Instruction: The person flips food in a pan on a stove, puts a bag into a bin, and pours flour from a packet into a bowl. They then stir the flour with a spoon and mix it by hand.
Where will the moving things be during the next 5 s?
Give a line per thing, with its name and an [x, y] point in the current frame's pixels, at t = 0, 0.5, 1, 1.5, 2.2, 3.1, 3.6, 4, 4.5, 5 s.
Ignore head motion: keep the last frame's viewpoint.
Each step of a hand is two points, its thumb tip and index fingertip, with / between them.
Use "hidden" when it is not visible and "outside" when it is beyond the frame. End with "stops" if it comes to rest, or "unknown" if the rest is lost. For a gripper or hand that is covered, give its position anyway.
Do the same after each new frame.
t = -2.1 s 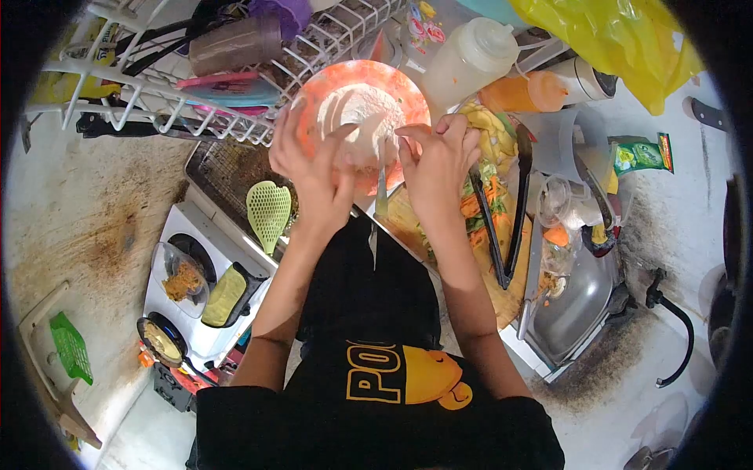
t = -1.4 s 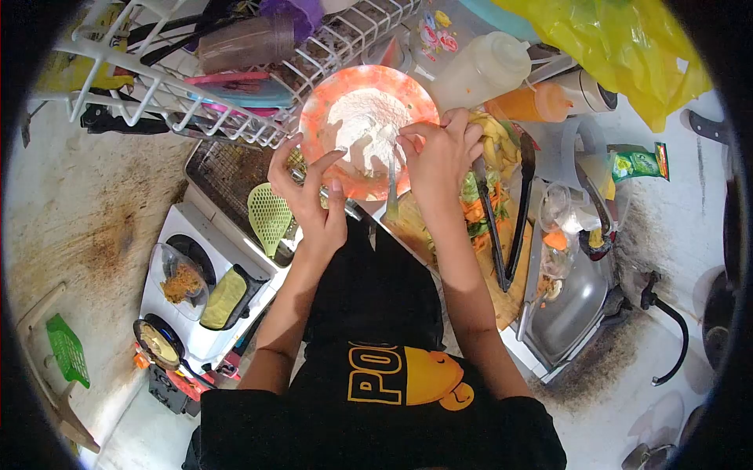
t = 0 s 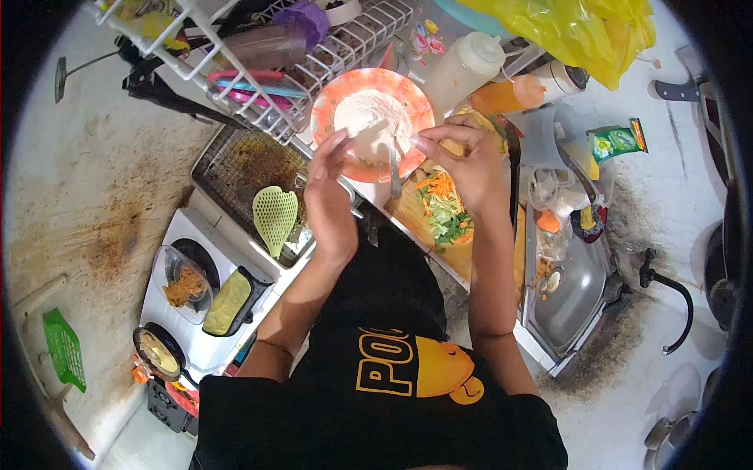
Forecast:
metal spoon: [393, 164] [393, 164] [393, 164] [393, 164] [393, 164] [393, 164] [406, 105] [397, 123] [391, 86] [425, 118]
left hand: [322, 171]/[342, 133] [256, 135]/[381, 77] [225, 158]/[378, 72] [236, 161]/[357, 74] [244, 155]/[335, 87] [301, 189]/[277, 159] [315, 186]/[308, 159] [307, 190]/[308, 168] [315, 184]/[316, 165] [301, 185]/[302, 165]
right hand: [415, 148]/[420, 135] [396, 197]/[384, 166] [415, 206]/[408, 175] [446, 218]/[439, 144] [396, 215]/[382, 151] [414, 196]/[398, 176] [420, 94]/[415, 91] [430, 99]/[422, 96] [429, 63]/[421, 63] [477, 103]/[467, 97]

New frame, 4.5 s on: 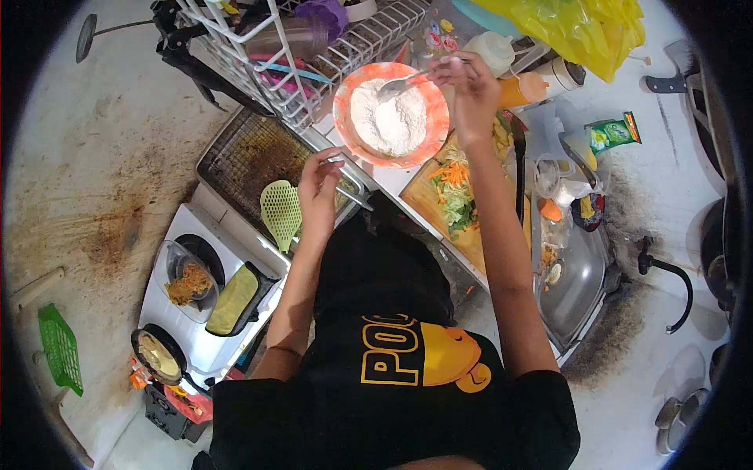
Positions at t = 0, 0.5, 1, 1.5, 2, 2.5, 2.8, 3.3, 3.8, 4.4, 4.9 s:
metal spoon: [415, 76] [446, 106] [424, 87] [424, 116] [417, 83] [445, 85] [436, 81] [419, 105] [458, 101] [421, 138] [457, 115]
left hand: [337, 170]/[338, 151] [323, 169]/[324, 150] [312, 174]/[314, 156] [318, 168]/[319, 149] [318, 169]/[319, 150] [320, 164]/[323, 147] [321, 166]/[322, 147] [317, 165]/[319, 147] [328, 164]/[331, 144] [330, 160]/[333, 142] [331, 153]/[328, 136]
right hand: [452, 57]/[443, 57] [493, 93]/[484, 88] [462, 70]/[453, 68] [462, 95]/[455, 94] [453, 72]/[446, 68] [488, 85]/[481, 78] [480, 86]/[472, 79] [454, 110]/[446, 106] [513, 121]/[504, 113] [443, 156]/[436, 152] [490, 137]/[482, 121]

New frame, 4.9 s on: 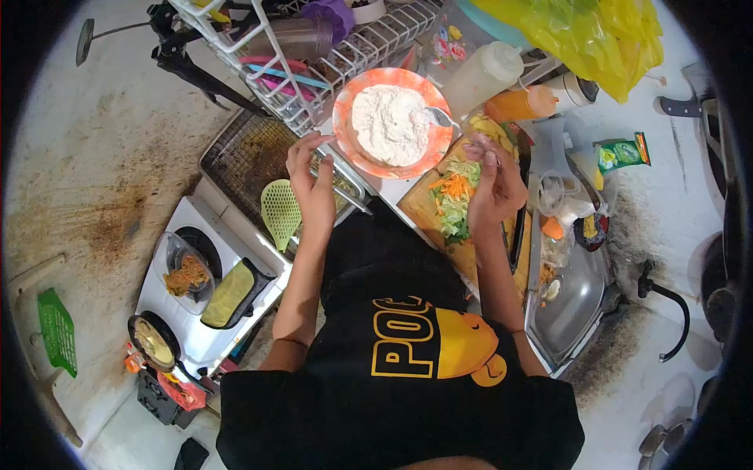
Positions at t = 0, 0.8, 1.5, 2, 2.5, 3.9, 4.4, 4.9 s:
metal spoon: [459, 128] [443, 152] [429, 164] stops
left hand: [328, 159]/[326, 142] [348, 153]/[342, 133] [392, 106]/[392, 101] [391, 104]/[388, 106] [393, 95]/[389, 95] [373, 125]/[363, 119] [359, 174]/[348, 175] [353, 190]/[350, 186]
right hand: [490, 153]/[483, 136] [468, 182]/[463, 170] [454, 202]/[448, 188] [446, 203]/[441, 189] [447, 202]/[443, 188] [490, 178]/[480, 168] [426, 130]/[421, 126] [402, 132]/[399, 130]

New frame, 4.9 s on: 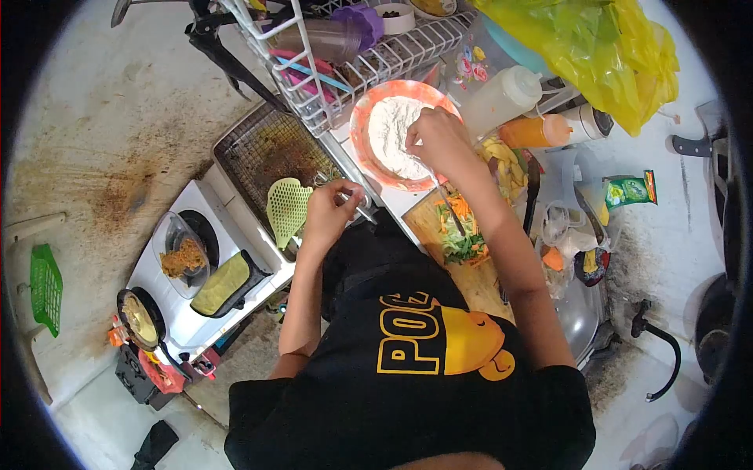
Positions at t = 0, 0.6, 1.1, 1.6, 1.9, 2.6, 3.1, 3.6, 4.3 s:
left hand: [361, 196]/[359, 193] [359, 185]/[355, 182] [360, 184]/[357, 178] [359, 183]/[355, 181] [363, 184]/[359, 182] [357, 188]/[355, 184] [355, 184]/[355, 183] stops
right hand: [416, 145]/[414, 144] [420, 135]/[422, 132] [425, 142]/[435, 136] [443, 156]/[455, 147] [478, 173]/[489, 168] [484, 165]/[490, 164] [437, 130]/[437, 128] [415, 130]/[416, 123] [428, 125]/[429, 119]

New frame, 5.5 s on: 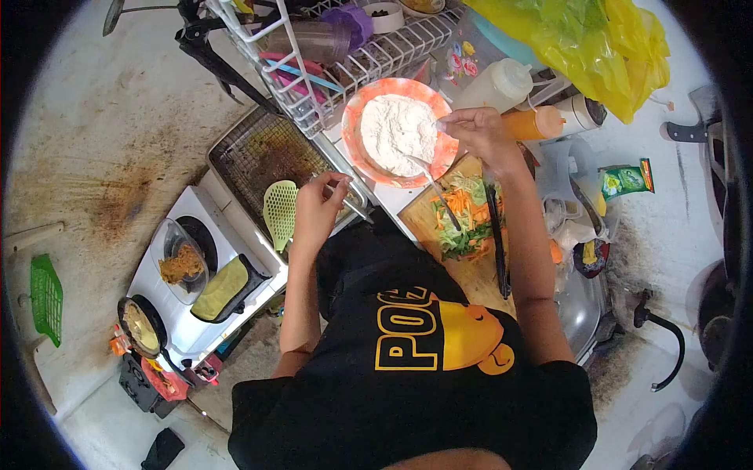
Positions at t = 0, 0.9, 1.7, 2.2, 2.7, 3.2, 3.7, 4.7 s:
left hand: [345, 182]/[347, 181] [348, 179]/[346, 179] [345, 178]/[344, 178] [344, 177]/[345, 176] [350, 176]/[349, 177] [344, 178]/[344, 176] [392, 163]/[390, 149] [397, 157]/[393, 149]
right hand: [439, 127]/[437, 125] [476, 147]/[482, 143] [441, 125]/[441, 128] [433, 127]/[438, 125] [443, 127]/[444, 122] [431, 131]/[422, 139] [423, 137]/[414, 150] [419, 139]/[406, 149]

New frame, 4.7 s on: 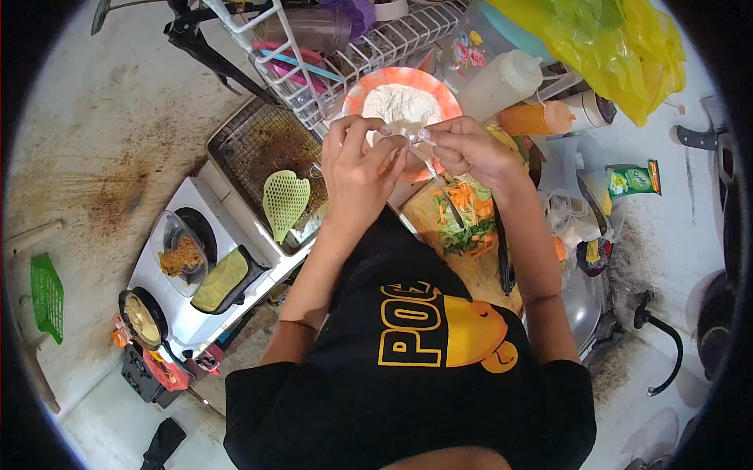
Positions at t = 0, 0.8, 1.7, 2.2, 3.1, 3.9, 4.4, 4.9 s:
left hand: [399, 151]/[395, 142] [363, 179]/[365, 170] [323, 158]/[337, 152] [334, 155]/[338, 141] [323, 150]/[327, 137] [322, 147]/[328, 136] [329, 151]/[334, 139] [333, 179]/[340, 170]
right hand: [423, 132]/[409, 142] [429, 169]/[424, 173] [463, 120]/[459, 108] [420, 110]/[397, 92] [394, 93]/[392, 83] [433, 125]/[435, 113] [455, 136]/[463, 128] [472, 152]/[475, 146]

